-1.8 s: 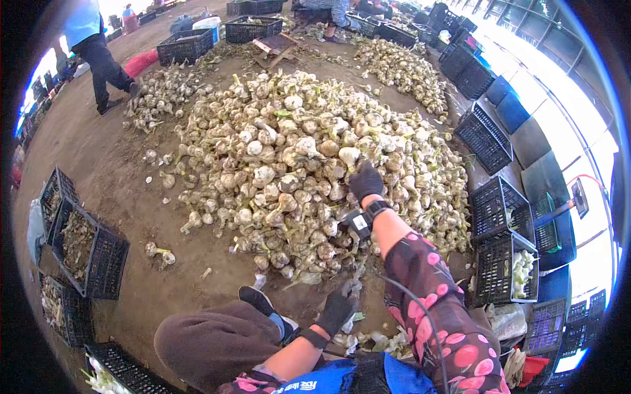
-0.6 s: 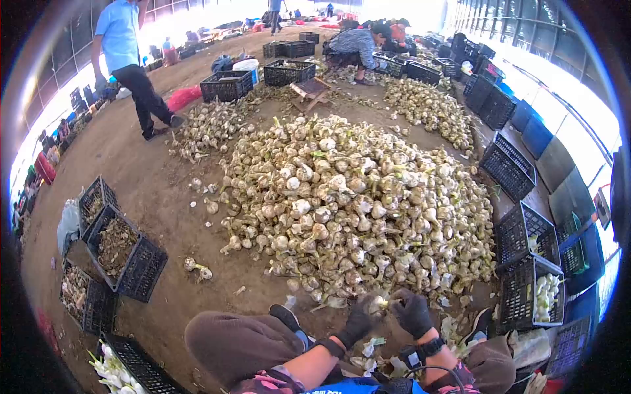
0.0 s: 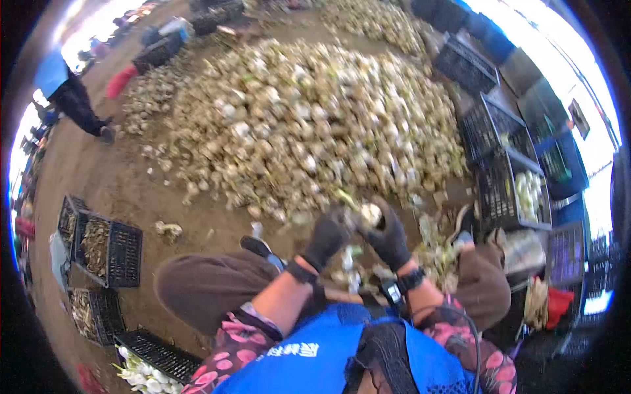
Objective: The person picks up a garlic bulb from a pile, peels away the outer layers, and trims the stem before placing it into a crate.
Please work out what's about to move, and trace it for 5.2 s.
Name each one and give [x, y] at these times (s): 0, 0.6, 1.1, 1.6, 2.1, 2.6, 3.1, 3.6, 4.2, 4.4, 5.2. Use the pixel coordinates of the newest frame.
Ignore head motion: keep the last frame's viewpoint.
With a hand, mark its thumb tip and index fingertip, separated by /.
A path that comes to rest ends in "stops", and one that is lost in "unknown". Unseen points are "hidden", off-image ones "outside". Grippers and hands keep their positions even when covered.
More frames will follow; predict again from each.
garlic bulb with green stem: [369, 213] [368, 222] [368, 223] [381, 228] [362, 224] [363, 225] [373, 231] [368, 242] [374, 245] [373, 241] [359, 228]
left hand: [354, 220]/[352, 213] [358, 220]/[362, 215] [360, 235]/[371, 219] [350, 243]/[350, 229] [362, 240]/[358, 212] [363, 243]/[354, 210] [365, 248]/[370, 224] [367, 254]/[371, 241] [370, 255]/[377, 238] [365, 253]/[376, 238] [359, 240]/[375, 232]
right hand: [360, 226]/[375, 201] [360, 235]/[375, 206] [377, 224]/[374, 211] [395, 221]/[380, 217] [374, 229]/[379, 221] [378, 229]/[381, 229] [388, 219]/[394, 220] [391, 219]/[390, 199] [299, 370]/[272, 345] [301, 364]/[277, 342] [332, 329]/[322, 311]

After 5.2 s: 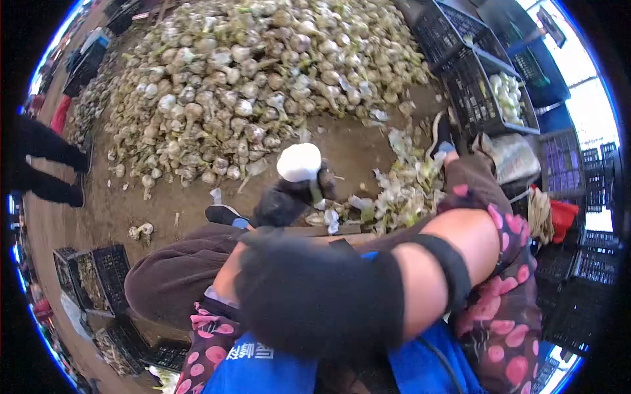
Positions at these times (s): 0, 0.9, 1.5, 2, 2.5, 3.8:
garlic bulb with green stem: [299, 164] [344, 171] [378, 169] hidden hidden hidden
garlic bulb with green stem: hidden hidden hidden hidden [300, 28] [314, 153]
left hand: [301, 178]/[322, 162] [337, 188]/[328, 166] [358, 192]/[361, 167] [334, 181]/[335, 167] [308, 172]/[308, 162] [305, 152]/[309, 147]
right hand: [277, 310]/[259, 288] [345, 155]/[342, 150] [374, 173]/[370, 156] [383, 105]/[383, 101] [289, 46]/[299, 30] [315, 163]/[311, 125]

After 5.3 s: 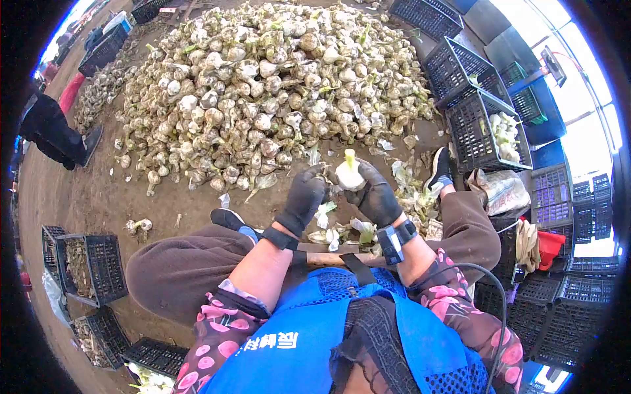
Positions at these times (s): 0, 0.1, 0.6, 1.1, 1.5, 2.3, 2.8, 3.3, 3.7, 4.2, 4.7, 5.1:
garlic bulb with green stem: [350, 174] [357, 175] [350, 172] [339, 176] [345, 172] [346, 181] [350, 188] [357, 172] [341, 176] [336, 177] [356, 193] [344, 180]
left hand: [321, 178]/[331, 172] [323, 185]/[326, 178] [332, 189]/[324, 169] [332, 175]/[331, 167] [331, 176]/[331, 162] [332, 188]/[344, 166] [322, 189]/[324, 183] [328, 194]/[328, 199] [339, 194]/[331, 183] [339, 189]/[346, 190] [351, 211]/[360, 197] [344, 195]/[353, 188]
right hand: [367, 164]/[350, 158] [371, 166]/[352, 158] [348, 184]/[355, 157] [336, 190]/[351, 157] [343, 184]/[358, 155] [360, 171]/[348, 167] [360, 179]/[345, 176] [374, 173]/[366, 158] [352, 176]/[349, 169] [352, 177]/[355, 180] [383, 148]/[386, 145] [359, 193]/[356, 176]

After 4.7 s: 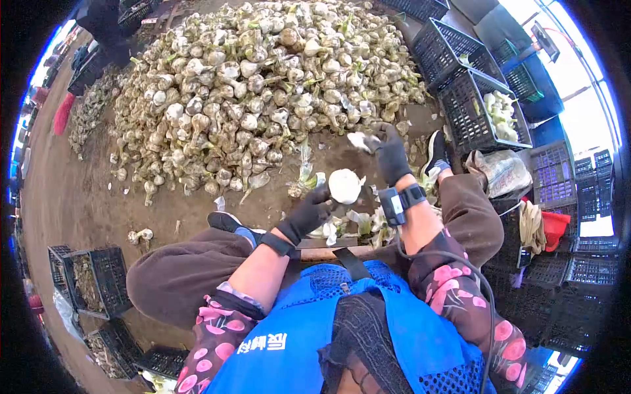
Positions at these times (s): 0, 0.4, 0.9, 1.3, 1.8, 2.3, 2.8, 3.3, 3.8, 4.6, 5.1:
garlic bulb with green stem: [344, 186] [330, 173] [318, 170] [320, 177] [331, 182] [328, 180] [323, 180] [325, 176] [334, 181] [347, 181] [368, 204]
left hand: [340, 204]/[349, 190] [332, 189]/[341, 181] [323, 185]/[315, 167] [322, 191]/[312, 177] [334, 200]/[339, 201] [329, 194]/[326, 182] [328, 191]/[320, 184] [336, 189]/[331, 181] [326, 192]/[337, 194] [335, 190]/[355, 191] [353, 207]/[364, 207]
right hand: [369, 137]/[373, 134] [347, 186]/[343, 168] [329, 184]/[335, 172] [334, 187]/[343, 190] [358, 169]/[362, 170] [347, 172]/[354, 172] [328, 190]/[344, 180] [339, 182]/[347, 180] [349, 175]/[352, 170] [369, 186]/[361, 174] [373, 165]/[375, 155]

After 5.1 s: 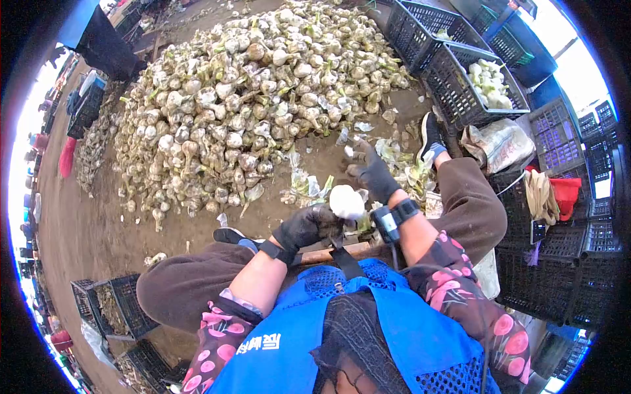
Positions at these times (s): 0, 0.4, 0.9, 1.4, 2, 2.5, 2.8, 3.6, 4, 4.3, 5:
garlic bulb with green stem: [346, 202] [442, 110] hidden hidden hidden hidden hidden hidden hidden hidden hidden
small garlic bulb with dry stem: hidden hidden hidden [288, 182] [296, 172] [305, 177] [301, 184] [301, 177] [302, 174] [302, 176] [303, 179]
left hand: [329, 207]/[344, 205] [347, 213]/[347, 200] [333, 220]/[344, 206] [280, 188]/[280, 180] [287, 181]/[295, 169] [289, 179]/[299, 175] [293, 184]/[296, 173] [287, 174]/[295, 172] [292, 182]/[296, 168] [291, 181]/[288, 161] [291, 188]/[292, 156]
right hand: [349, 162]/[350, 151] [448, 109]/[434, 104] [335, 177]/[336, 171] [288, 177]/[290, 175] [298, 185]/[298, 163] [307, 191]/[309, 161] [301, 193]/[299, 167] [309, 183]/[306, 165] [311, 181]/[308, 161] [303, 185]/[304, 163] [307, 183]/[310, 168]

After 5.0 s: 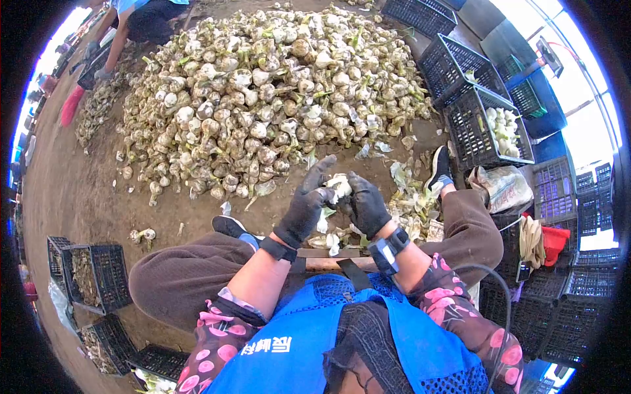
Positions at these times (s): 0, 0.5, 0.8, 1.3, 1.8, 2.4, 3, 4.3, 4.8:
small garlic bulb with dry stem: [339, 186] [335, 186] [339, 192] [341, 184] [330, 204] [339, 176] [363, 158] [333, 184] [329, 181]
left hand: [329, 192]/[334, 161] [336, 191]/[328, 180] [314, 183]/[313, 178] [339, 191]/[334, 174] [314, 178]/[312, 175] [332, 193]/[329, 176] [329, 237]/[328, 230] [328, 200]/[331, 184] [329, 198]/[342, 190]
right hand: [342, 191]/[345, 176] [347, 177]/[341, 177] [351, 183]/[335, 178] [355, 175]/[345, 167] [337, 201]/[323, 193] [348, 186]/[348, 170] [368, 168]/[369, 153] [344, 190]/[349, 190] [359, 185]/[361, 188]

